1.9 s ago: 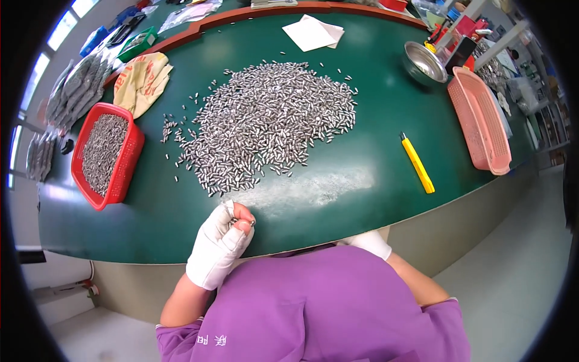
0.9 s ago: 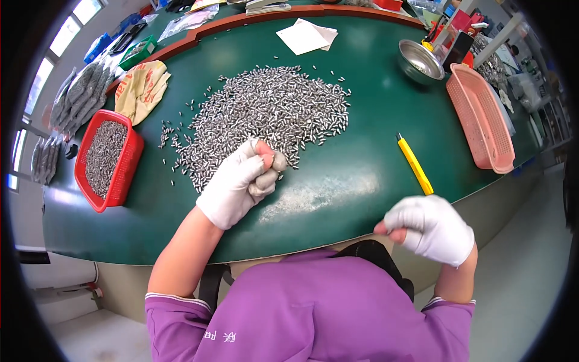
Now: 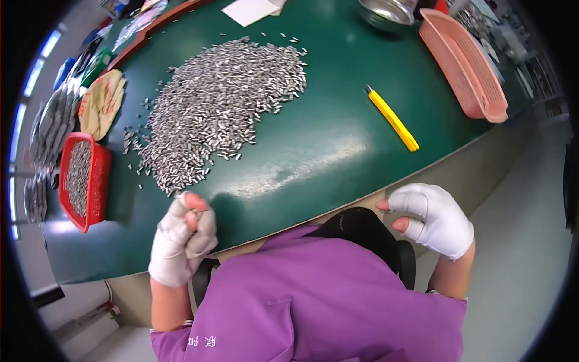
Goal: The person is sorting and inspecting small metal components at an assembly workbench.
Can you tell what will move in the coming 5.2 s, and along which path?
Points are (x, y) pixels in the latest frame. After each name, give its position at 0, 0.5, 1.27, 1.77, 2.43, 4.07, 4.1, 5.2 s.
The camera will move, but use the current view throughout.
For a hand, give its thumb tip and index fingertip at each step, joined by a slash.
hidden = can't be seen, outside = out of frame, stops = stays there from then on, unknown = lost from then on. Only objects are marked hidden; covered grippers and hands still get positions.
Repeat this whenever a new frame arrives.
handful of small metal pins: (195, 215) (122, 191) hidden hidden hidden hidden hidden hidden
left hand: (187, 215)/(202, 201) (105, 186)/(115, 180) (59, 166)/(63, 161) (67, 177)/(67, 174) unknown
right hand: (390, 229)/(382, 209) (255, 154)/(246, 147) (260, 132)/(252, 128) unknown

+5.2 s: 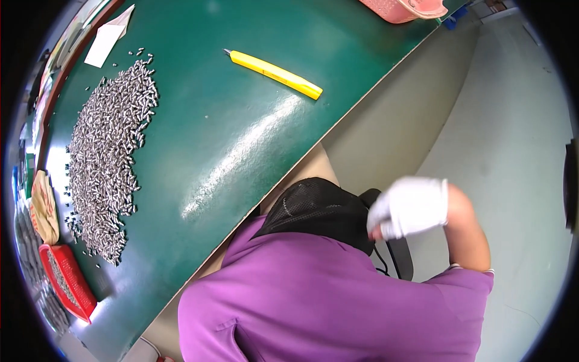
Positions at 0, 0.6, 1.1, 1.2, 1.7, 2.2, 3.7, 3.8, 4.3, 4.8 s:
small bunch of metal pins: hidden hidden hidden hidden hidden hidden hidden hidden (130, 211) (114, 211)
right hand: (378, 234)/(374, 234) (334, 175)/(322, 157) (156, 129)/(154, 127) (159, 129)/(157, 128) (142, 198)/(132, 191) (143, 203)/(131, 191) (142, 200)/(128, 193) (141, 206)/(129, 195) (141, 199)/(123, 192) (137, 175)/(130, 170)

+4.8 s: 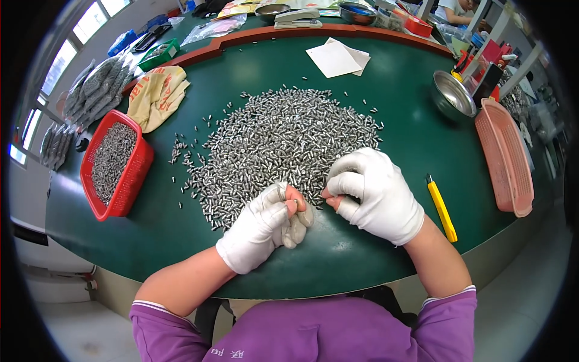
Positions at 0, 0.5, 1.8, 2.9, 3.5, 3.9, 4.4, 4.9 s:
small bunch of metal pins: (295, 205) (302, 213) (304, 216) (303, 212) stops
left hand: (296, 202)/(300, 207) (306, 212)/(306, 211) (309, 212)/(313, 212) (302, 210)/(311, 208) (305, 207)/(309, 209) (303, 206)/(310, 211) (307, 212)/(312, 205) (307, 207)/(310, 209)
right hand: (333, 200)/(334, 193) (322, 210)/(322, 202) (316, 217)/(315, 207) (333, 197)/(336, 193) (323, 203)/(321, 193) (325, 202)/(327, 194) (312, 212)/(313, 203) (333, 192)/(335, 186)

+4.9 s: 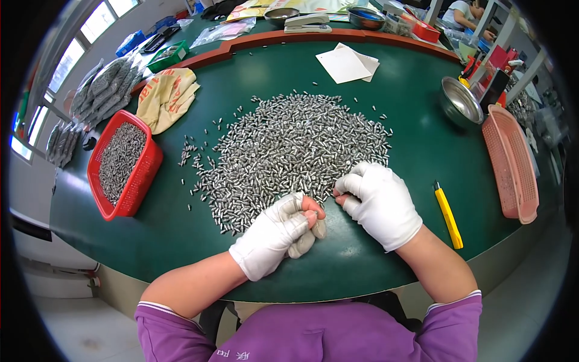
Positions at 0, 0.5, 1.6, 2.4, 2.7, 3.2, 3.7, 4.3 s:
right hand: (341, 198)/(344, 192) (338, 203)/(336, 195) (327, 209)/(329, 201) (327, 218)/(325, 206) (343, 192)/(341, 184) (328, 215)/(330, 205) (351, 185)/(348, 170) (340, 196)/(341, 190)

